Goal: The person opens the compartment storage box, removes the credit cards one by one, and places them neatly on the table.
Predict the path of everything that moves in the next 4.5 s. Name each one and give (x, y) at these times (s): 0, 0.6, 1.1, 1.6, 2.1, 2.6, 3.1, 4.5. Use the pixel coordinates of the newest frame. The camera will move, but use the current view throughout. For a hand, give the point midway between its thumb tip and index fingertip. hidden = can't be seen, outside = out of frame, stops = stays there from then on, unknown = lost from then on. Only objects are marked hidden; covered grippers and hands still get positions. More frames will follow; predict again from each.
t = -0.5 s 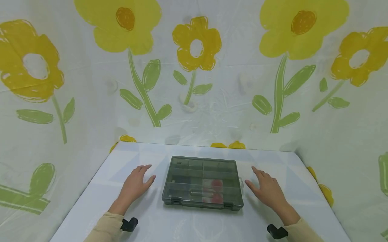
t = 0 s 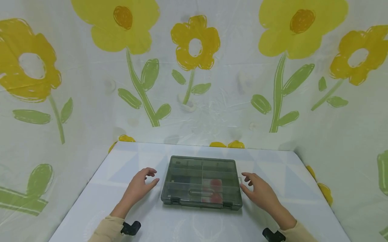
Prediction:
left hand: (155, 177) (162, 182) (168, 187) stops
right hand: (241, 181) (231, 187) (217, 193) (201, 202) (187, 211) (177, 216) (170, 213) (170, 204)

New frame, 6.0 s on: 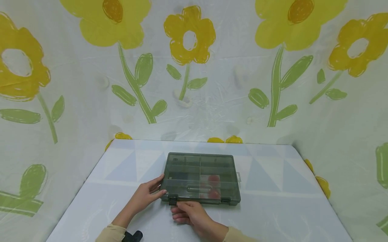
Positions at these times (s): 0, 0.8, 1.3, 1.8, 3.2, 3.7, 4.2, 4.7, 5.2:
right hand: (174, 206) (192, 207) (205, 206) (213, 205) (219, 207) (219, 208) (220, 209) (220, 213) (220, 203)

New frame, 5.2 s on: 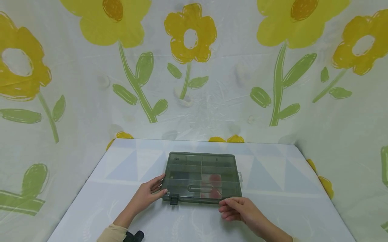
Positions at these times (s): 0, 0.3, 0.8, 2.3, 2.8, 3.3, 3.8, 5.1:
translucent gray-green compartment storage box: (201, 178) (201, 178) (201, 178) (201, 179) (200, 182) (200, 185) (200, 186) (199, 188)
right hand: (222, 203) (230, 188) (240, 179) (236, 191) (236, 195) (236, 198) stops

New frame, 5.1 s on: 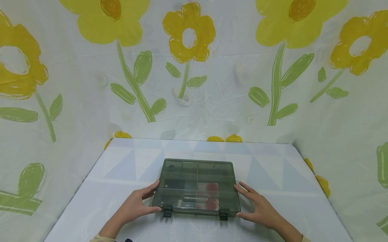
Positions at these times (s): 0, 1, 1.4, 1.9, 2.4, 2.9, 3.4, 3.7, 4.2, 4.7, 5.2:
left hand: (159, 195) (156, 189) (154, 180) (154, 162) (157, 143) (160, 135) (161, 138) (162, 142) (163, 149) (164, 153) (164, 157)
right hand: (234, 199) (237, 193) (240, 185) (242, 166) (239, 145) (236, 139) (236, 139) (235, 143) (233, 149) (231, 153) (230, 155)

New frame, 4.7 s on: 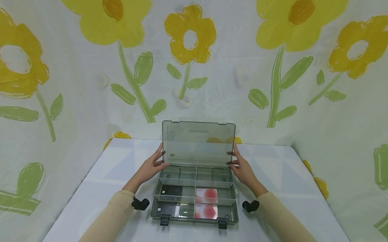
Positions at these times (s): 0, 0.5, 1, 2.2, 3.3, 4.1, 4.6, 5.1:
left hand: (164, 154) (164, 157) (163, 160) (164, 164) (164, 167) (163, 168) (162, 169) (161, 176)
right hand: (231, 154) (230, 156) (229, 159) (228, 165) (227, 169) (229, 169) (230, 170) (229, 174)

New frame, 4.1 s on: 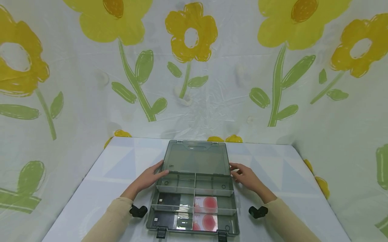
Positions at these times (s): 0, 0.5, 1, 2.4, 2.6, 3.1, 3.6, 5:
left hand: (164, 167) (162, 168) (162, 175) (159, 193) stops
right hand: (229, 168) (231, 169) (229, 173) (220, 196) (219, 196) (216, 199) (215, 200) (211, 190)

